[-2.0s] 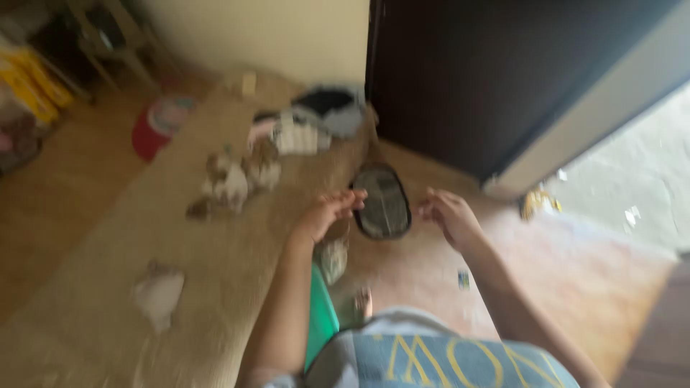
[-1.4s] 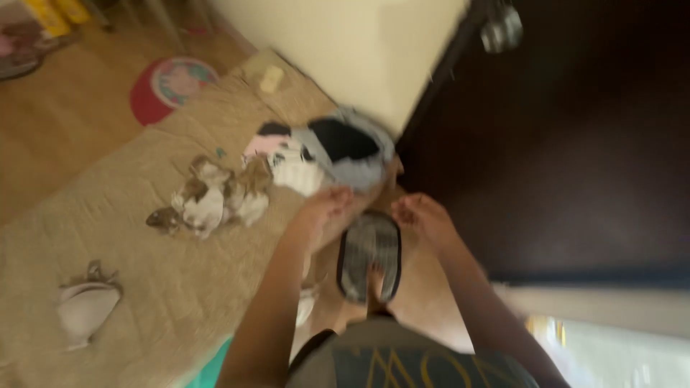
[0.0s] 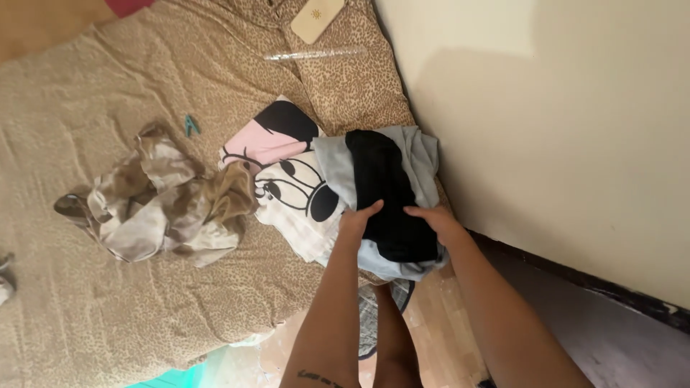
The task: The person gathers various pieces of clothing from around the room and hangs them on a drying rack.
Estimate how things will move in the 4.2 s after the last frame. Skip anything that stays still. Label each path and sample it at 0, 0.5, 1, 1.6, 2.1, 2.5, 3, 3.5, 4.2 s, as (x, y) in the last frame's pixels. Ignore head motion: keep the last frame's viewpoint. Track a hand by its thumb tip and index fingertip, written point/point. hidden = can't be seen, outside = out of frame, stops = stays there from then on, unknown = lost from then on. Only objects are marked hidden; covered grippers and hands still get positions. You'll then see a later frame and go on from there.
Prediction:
folded black and grey clothes: (385, 194) (404, 129) (399, 160) (386, 179) (377, 170) stops
brown and cream tie-dye garment: (160, 199) (160, 199) (160, 199) (160, 199) (160, 199) (159, 200) (99, 210) (161, 325) outside
left hand: (380, 204)/(358, 206) (399, 177)/(384, 155) (381, 168)/(381, 158) (384, 212)/(365, 214) (292, 194)/(286, 195) (256, 210)/(249, 207) (191, 231)/(189, 219) outside/(164, 356) outside
right hand: (406, 209)/(413, 214) (443, 172)/(444, 147) (435, 160)/(428, 141) (421, 191)/(433, 178) (303, 183)/(314, 155) (236, 192)/(241, 171) (240, 193)/(239, 201) (150, 300)/(163, 287) outside/(150, 340)

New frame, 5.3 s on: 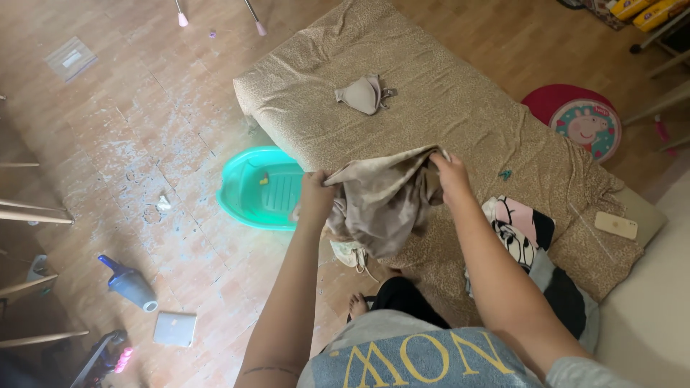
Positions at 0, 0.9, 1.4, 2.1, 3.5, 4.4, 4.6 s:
folded black and grey clothes: (561, 300) (561, 300) (561, 300) (561, 300) (570, 316) (580, 315) (585, 316)
brown and cream tie-dye garment: (383, 203) (365, 154) (367, 165) (357, 170) stops
beige padded bra: (361, 95) (361, 95) (361, 95) (406, 194) (555, 299) (582, 290) (582, 290)
left hand: (339, 182)/(334, 178) (360, 132)/(356, 132) (361, 134)/(361, 137) (404, 190)/(391, 184) (574, 296)/(561, 290) (575, 314)/(557, 305) (581, 314)/(575, 305)
right hand: (435, 154)/(432, 152) (381, 114)/(383, 117) (376, 108)/(376, 110) (426, 179)/(415, 183) (558, 329)/(562, 327) (561, 330)/(558, 330) (590, 326)/(600, 324)

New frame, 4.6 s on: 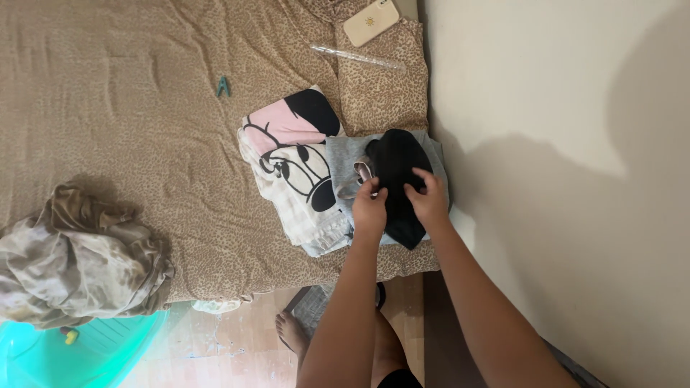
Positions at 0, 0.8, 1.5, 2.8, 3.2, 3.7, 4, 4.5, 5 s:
folded black and grey clothes: (395, 181) (391, 181) (394, 180) (426, 190) (446, 94) (407, 192) (417, 189) (406, 178) (406, 178)
folded white and pink Minnie Mouse clothes: (295, 170) (302, 165) (299, 160) (373, 210) (394, 122) stops
left hand: (384, 191)/(376, 182) (324, 207)/(290, 221) (320, 203)/(301, 198) (363, 244)/(336, 229) (388, 135)/(416, 123) (379, 211)/(360, 203) (394, 211)/(370, 186) (357, 209)/(348, 184) (148, 257)/(128, 244)
right hand: (405, 188)/(413, 174) (353, 222)/(359, 170) (366, 249)/(360, 200) (438, 182)/(432, 156) (464, 127)/(449, 100) (379, 255)/(374, 234) (405, 207)/(421, 180) (354, 204)/(365, 181) (128, 250)/(128, 226)

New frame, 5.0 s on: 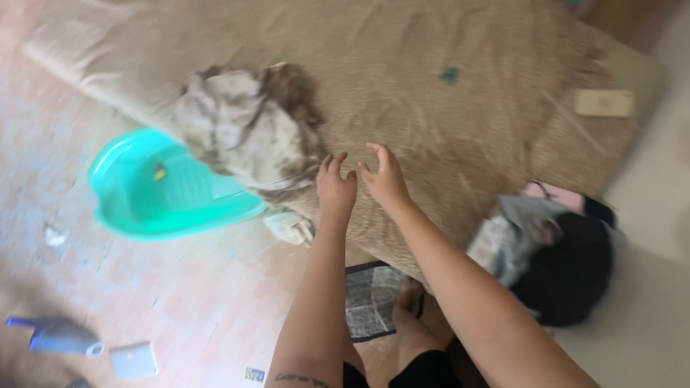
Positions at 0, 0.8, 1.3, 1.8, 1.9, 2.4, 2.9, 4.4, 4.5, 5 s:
brown and cream tie-dye garment: (250, 127) (240, 118) (236, 192) (133, 317) (73, 352) outside (243, 305) outside outside outside
off-white garment with straps: (288, 226) (288, 226) (288, 226) (288, 226) (288, 226) (288, 226) (288, 226) outside outside outside
left hand: (352, 175)/(344, 155) (225, 159)/(238, 165) (234, 237)/(239, 217) outside outside outside (230, 314)/(235, 314) outside outside outside
right hand: (358, 162)/(368, 144) (254, 161)/(251, 168) (319, 182)/(311, 192) (124, 238)/(112, 260) (1, 306)/outside (143, 356)/(155, 362) (288, 252)/(291, 246) outside outside outside

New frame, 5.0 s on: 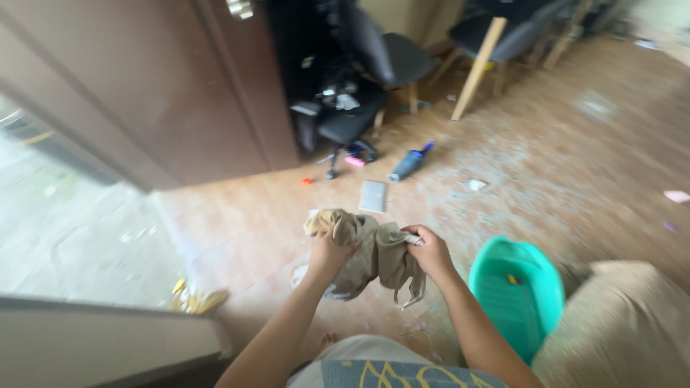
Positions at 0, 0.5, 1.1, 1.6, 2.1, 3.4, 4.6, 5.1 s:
brown and cream tie-dye garment: (345, 248) (219, 196) (108, 164) outside outside outside outside (112, 62)
off-white garment with straps: (399, 259) (288, 189) (147, 134) (26, 108) outside outside (41, 30) (106, 47)
left hand: (359, 243)/(342, 231) (230, 188)/(218, 185) (97, 151)/(87, 160) outside outside outside (13, 18)/(15, 17) (114, 69)/(119, 74)
right hand: (407, 243)/(404, 231) (288, 171)/(282, 163) (132, 116)/(119, 115) (11, 86)/outside outside outside (26, 17)/(35, 15) (94, 38)/(101, 37)

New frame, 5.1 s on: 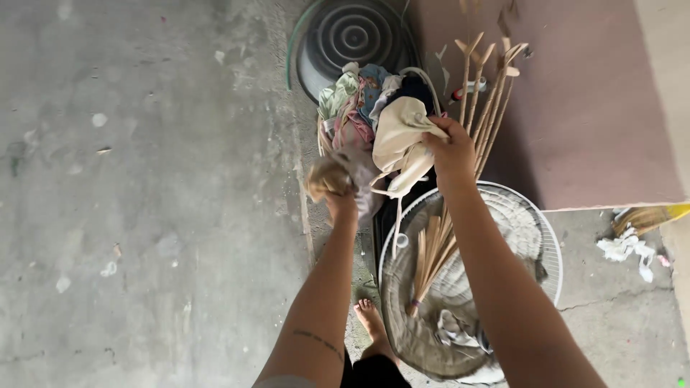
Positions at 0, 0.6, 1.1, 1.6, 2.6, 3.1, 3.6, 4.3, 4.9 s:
brown and cream tie-dye garment: (343, 181) (350, 180) (347, 163) (366, 168) hidden hidden hidden hidden hidden
off-white garment with straps: (404, 142) (390, 133) (394, 137) (370, 104) (366, 121) (366, 121) (366, 121) (366, 121) hidden
left hand: (350, 185)/(336, 192) (394, 154)/(395, 151) (368, 148)/(365, 146) (367, 115)/(349, 96) (597, 365)/(604, 338) outside outside outside outside
right hand: (424, 137)/(428, 121) (408, 125)/(411, 116) (407, 132)/(408, 122) (401, 116)/(418, 104) outside/(650, 361) outside outside outside outside

